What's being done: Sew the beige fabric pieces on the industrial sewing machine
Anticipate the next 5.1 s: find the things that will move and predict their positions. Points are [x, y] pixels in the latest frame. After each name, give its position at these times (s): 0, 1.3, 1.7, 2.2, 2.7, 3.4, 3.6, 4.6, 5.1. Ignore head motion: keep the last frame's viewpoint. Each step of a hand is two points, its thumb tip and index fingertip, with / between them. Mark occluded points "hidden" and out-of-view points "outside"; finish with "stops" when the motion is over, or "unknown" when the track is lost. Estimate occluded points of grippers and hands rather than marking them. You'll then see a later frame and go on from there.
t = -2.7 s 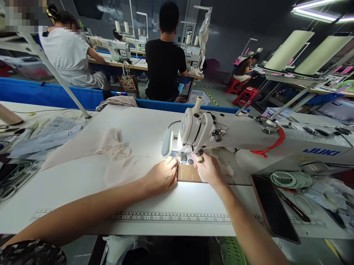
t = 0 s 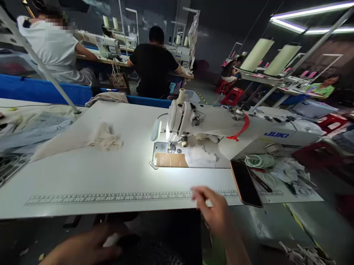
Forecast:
small white fabric panel: hidden [163, 159] [175, 158] [170, 161] [170, 158] [171, 160] [171, 160] [170, 158] [172, 155]
sheer beige fabric piece: hidden hidden [86, 141] [105, 149] [139, 163] [146, 165] [146, 165] [137, 164] [145, 155]
right hand: [193, 191]/[187, 193] [205, 154]/[205, 153] [203, 152]/[205, 150] [169, 171]/[164, 164] [164, 166]/[165, 164] [172, 162]/[169, 162] [172, 162]/[168, 160] [172, 163]/[165, 157] [181, 157]/[175, 158]

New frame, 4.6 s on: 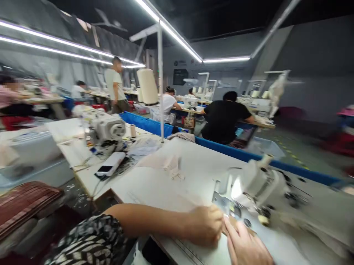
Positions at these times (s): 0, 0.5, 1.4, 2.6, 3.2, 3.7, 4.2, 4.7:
small white fabric panel: [227, 221] [231, 220] [234, 217] [222, 208] [213, 215] [217, 218] stops
sheer beige fabric piece: [191, 206] [211, 198] [210, 190] [196, 190] [167, 209] [182, 184] stops
sheer beige fabric piece: hidden hidden hidden hidden hidden [163, 166] [164, 161] [155, 160]
left hand: [221, 234]/[215, 230] [219, 220]/[227, 218] [220, 216]/[227, 215] [207, 196]/[209, 200] [193, 195]/[190, 199] [174, 167]/[173, 169] [166, 152]/[166, 155] [158, 136]/[155, 140]
right hand: [232, 233]/[223, 217] [249, 233]/[238, 228] [252, 214]/[253, 227] [237, 219]/[231, 218] [225, 221]/[220, 224] [223, 219]/[223, 230] [220, 218]/[224, 229] [229, 231]/[223, 227]

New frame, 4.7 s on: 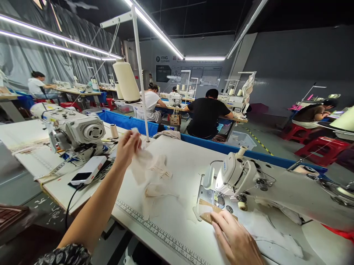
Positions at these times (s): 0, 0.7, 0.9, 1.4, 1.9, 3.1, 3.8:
small white fabric panel: [204, 212] [205, 208] [204, 208] [211, 210] [210, 211] [212, 210] [218, 208]
sheer beige fabric piece: [141, 162] [178, 199] [181, 198] [188, 209] [187, 209] [195, 210] [196, 205]
left hand: [143, 137]/[140, 141] [198, 197]/[192, 197] [201, 195]/[194, 195] [208, 203]/[204, 204] [204, 201]/[203, 203] [204, 217]/[208, 220] [212, 215]/[208, 210]
right hand: [216, 221]/[211, 218] [210, 222]/[208, 216] [204, 215]/[202, 206] [211, 221]/[209, 213] [215, 220]/[211, 210] [212, 218]/[209, 215] [229, 214]/[224, 208]

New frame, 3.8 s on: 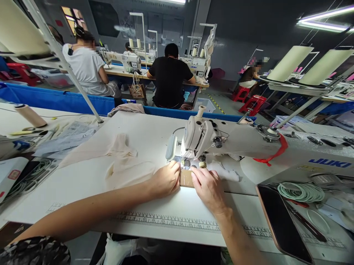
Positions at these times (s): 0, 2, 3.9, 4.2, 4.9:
small white fabric panel: [185, 170] [166, 170] hidden hidden hidden
sheer beige fabric piece: [127, 174] [124, 166] hidden hidden hidden
sheer beige fabric piece: [165, 175] [153, 166] hidden hidden hidden
small white fabric panel: hidden hidden [214, 175] [214, 175] [206, 176]
left hand: [180, 178]/[178, 175] [168, 157]/[169, 155] unknown
right hand: [194, 172]/[190, 168] [182, 176]/[181, 175] [225, 173]/[223, 176] [228, 171]/[227, 174] [227, 176]/[226, 178]

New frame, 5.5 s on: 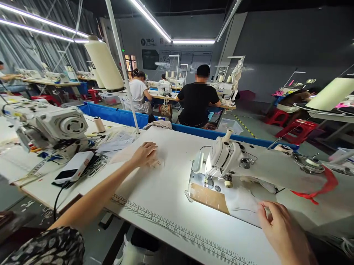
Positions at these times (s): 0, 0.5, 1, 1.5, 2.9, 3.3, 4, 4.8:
small white fabric panel: [213, 196] [213, 196] [213, 196] [202, 194] [202, 193] [203, 194] [204, 191] [207, 190]
sheer beige fabric piece: [138, 155] [140, 157] [144, 157] [148, 172] [176, 189] [177, 188] [185, 187] [184, 180]
left hand: [155, 153]/[158, 152] [158, 155]/[159, 154] [160, 151]/[159, 152] [178, 174]/[178, 171] [195, 186]/[194, 189] [194, 186]/[193, 188] [197, 189]/[197, 192] [201, 193]/[203, 187]
right hand: [261, 207]/[260, 205] [263, 207]/[259, 202] [240, 205]/[236, 200] [196, 200]/[194, 195] [200, 200]/[200, 197] [203, 200]/[200, 194] [203, 199]/[201, 197] [217, 192]/[212, 189]

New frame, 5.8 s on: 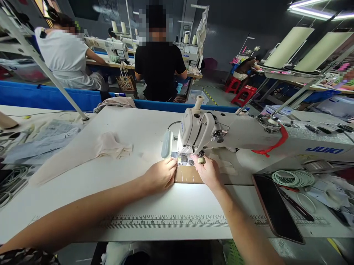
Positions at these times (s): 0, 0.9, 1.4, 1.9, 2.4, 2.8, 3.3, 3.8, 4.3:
small white fabric panel: [184, 163] [177, 163] [168, 171] [169, 175] [171, 173] [171, 174] [173, 171] stops
sheer beige fabric piece: [154, 163] [149, 168] [110, 231] [103, 205] [97, 188] stops
sheer beige fabric piece: hidden hidden hidden [97, 153] [101, 155] [116, 183] [150, 183] [152, 182] [153, 183]
left hand: [175, 174]/[178, 168] [165, 160]/[168, 162] [162, 169]/[158, 174] [131, 168]/[132, 170] [124, 143]/[126, 148] [129, 158]/[131, 162] [173, 168]/[167, 174] [178, 165]/[171, 169] [172, 166]/[171, 168]
right hand: [194, 156]/[193, 163] [193, 162]/[193, 167] [165, 172]/[169, 167] [175, 171]/[176, 177] [184, 173]/[185, 178] [185, 182]/[172, 179] [180, 181]/[172, 172] [184, 182]/[175, 176] [189, 177]/[180, 175]

